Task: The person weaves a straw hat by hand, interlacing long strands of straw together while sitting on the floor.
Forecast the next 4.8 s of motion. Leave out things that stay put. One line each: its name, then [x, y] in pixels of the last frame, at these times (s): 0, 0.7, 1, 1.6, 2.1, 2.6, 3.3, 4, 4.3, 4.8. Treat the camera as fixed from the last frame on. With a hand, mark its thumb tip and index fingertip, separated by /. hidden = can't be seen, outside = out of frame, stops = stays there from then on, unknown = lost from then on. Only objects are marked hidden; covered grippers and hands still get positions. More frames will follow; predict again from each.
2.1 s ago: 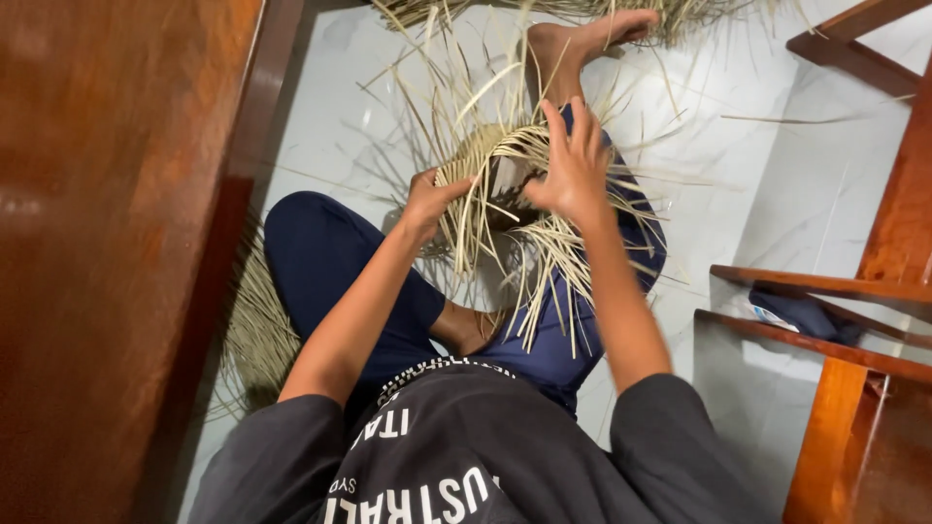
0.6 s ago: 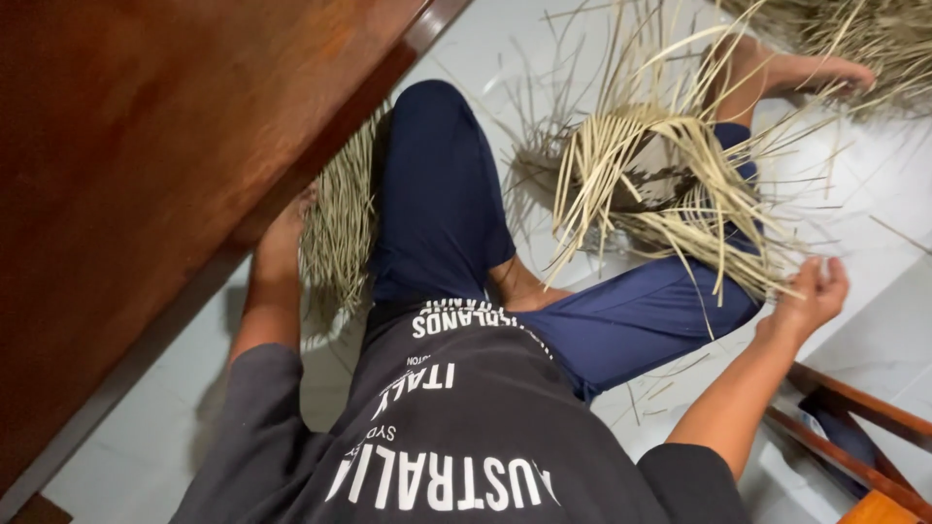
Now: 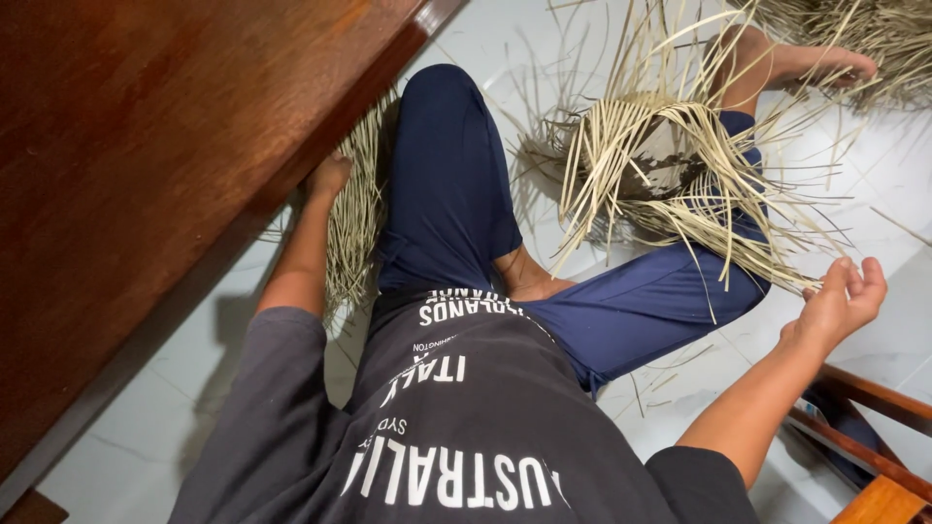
long straw strand: hidden [563, 211] [716, 159] [773, 43] [754, 47] [765, 91] [791, 187] [711, 182] [706, 172] [725, 202]
left hand: [348, 158]/[337, 167] [588, 289]/[598, 286] [689, 179]/[669, 179] outside unknown
right hand: [846, 263]/[869, 262] [620, 262]/[595, 228] [716, 187]/[716, 191] [838, 113]/[796, 123] [894, 183]/[856, 200] [874, 268]/[909, 247] [755, 216]/[753, 220] [874, 213]/[873, 218] outside [783, 247]/[756, 251]

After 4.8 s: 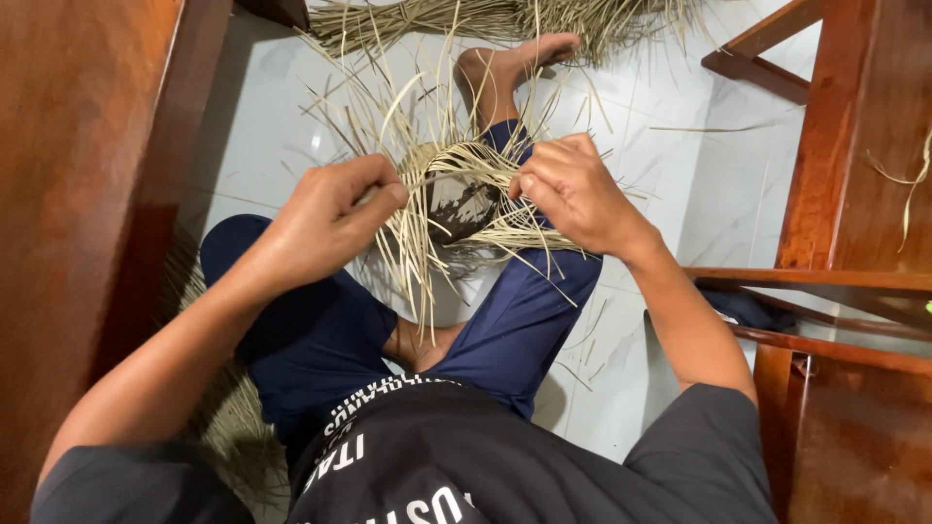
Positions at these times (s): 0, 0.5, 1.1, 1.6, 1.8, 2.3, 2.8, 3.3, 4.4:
partly woven straw hat: [449, 198] [449, 198] [449, 198] [449, 198] [412, 198] [411, 202] [420, 197] [432, 192] [420, 197]
long straw strand: [459, 175] [381, 103] [475, 114] [397, 187] [392, 188] [394, 189] [408, 180] [420, 180] hidden
left hand: [401, 197]/[400, 207] [380, 143]/[396, 152] [348, 139]/[356, 121] [393, 182]/[388, 178] [366, 186]/[368, 191] [372, 205]/[375, 200] [388, 187]/[391, 184] stops
right hand: [522, 183]/[515, 194] [637, 221]/[651, 212] [663, 74]/[664, 77] [404, 189]/[407, 190] [415, 189]/[417, 188] [413, 186]/[422, 185] [428, 173]/[437, 174] [459, 209]/[458, 193] [395, 186]/[399, 177]

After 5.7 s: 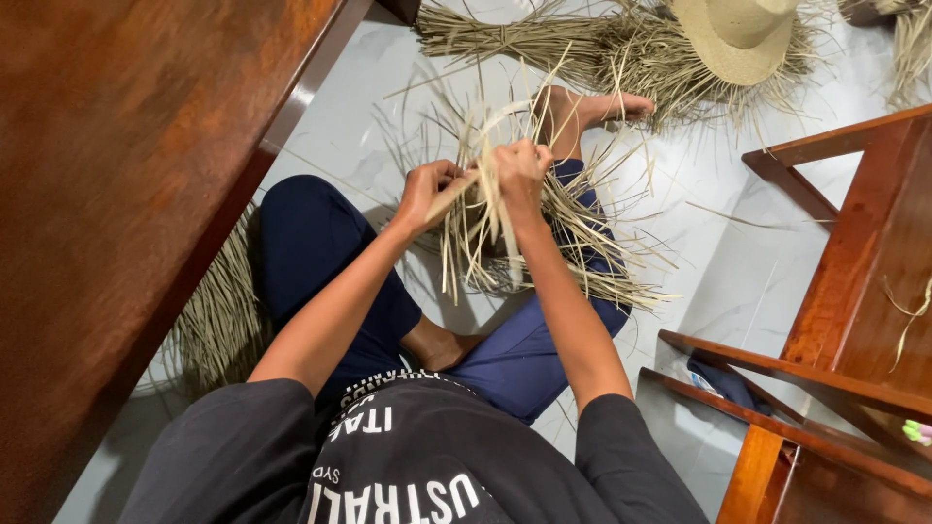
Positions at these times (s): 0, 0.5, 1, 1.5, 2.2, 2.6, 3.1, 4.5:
left hand: [463, 180]/[465, 179] [466, 179]/[464, 179] [469, 178]/[464, 181] [472, 175]/[464, 185] [483, 180]/[471, 183] [488, 176]/[461, 188] [492, 179]/[474, 185] [496, 189]/[487, 186]
right hand: [469, 175]/[485, 173] [474, 174]/[482, 179] [476, 185]/[484, 186] [479, 189]/[487, 187] [486, 178]/[494, 182] [489, 185]/[500, 186] [492, 189]/[504, 186] [509, 193]/[519, 195]

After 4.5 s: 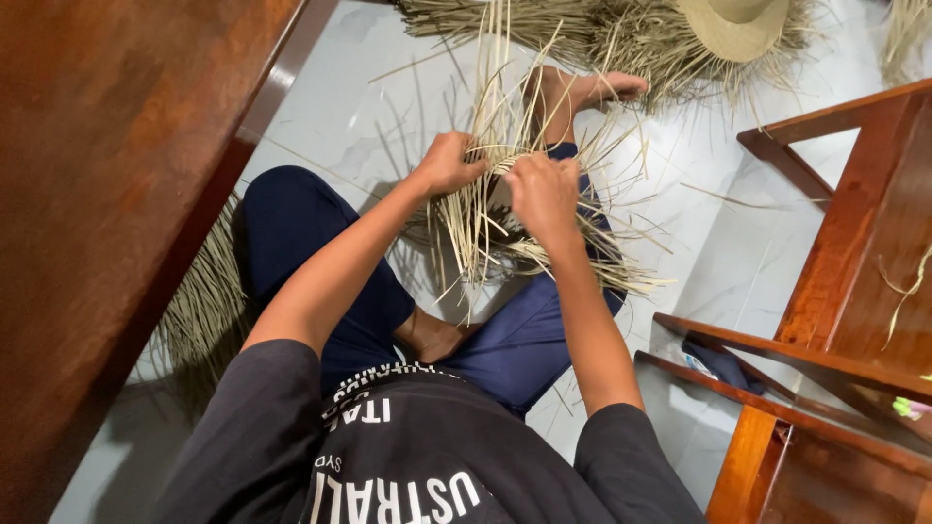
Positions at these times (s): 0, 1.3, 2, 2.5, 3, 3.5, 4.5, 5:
partly woven straw hat: [492, 186] [504, 192] [536, 173] stops
long straw strand: hidden [528, 281] [456, 186] [486, 198] [481, 163] [495, 152] [689, 305] hidden
left hand: [489, 175]/[480, 172] [497, 162]/[486, 160] [460, 195]/[452, 203] [458, 207]/[451, 217] [471, 171]/[463, 186] [443, 180]/[425, 205] [471, 130]/[480, 121] [245, 170]/[249, 169]
right hand: [503, 179]/[513, 180] [496, 333]/[508, 346] [481, 199]/[459, 189] [632, 180]/[625, 174] [492, 169]/[481, 158] [544, 125]/[547, 159] [699, 284]/[691, 280] [685, 245]/[667, 257]

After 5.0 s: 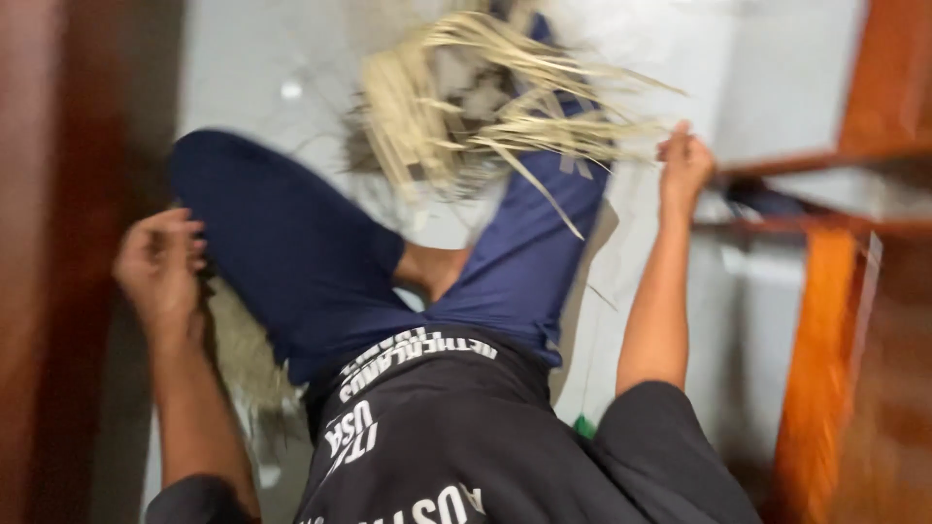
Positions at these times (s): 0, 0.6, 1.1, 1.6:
left hand: [168, 221]/[173, 218] [10, 364]/[18, 342] [63, 272]/[60, 266] [256, 290]/[276, 288]
right hand: [679, 128]/[662, 148] [554, 91]/[568, 71] [551, 84]/[554, 73] [655, 69]/[704, 46]

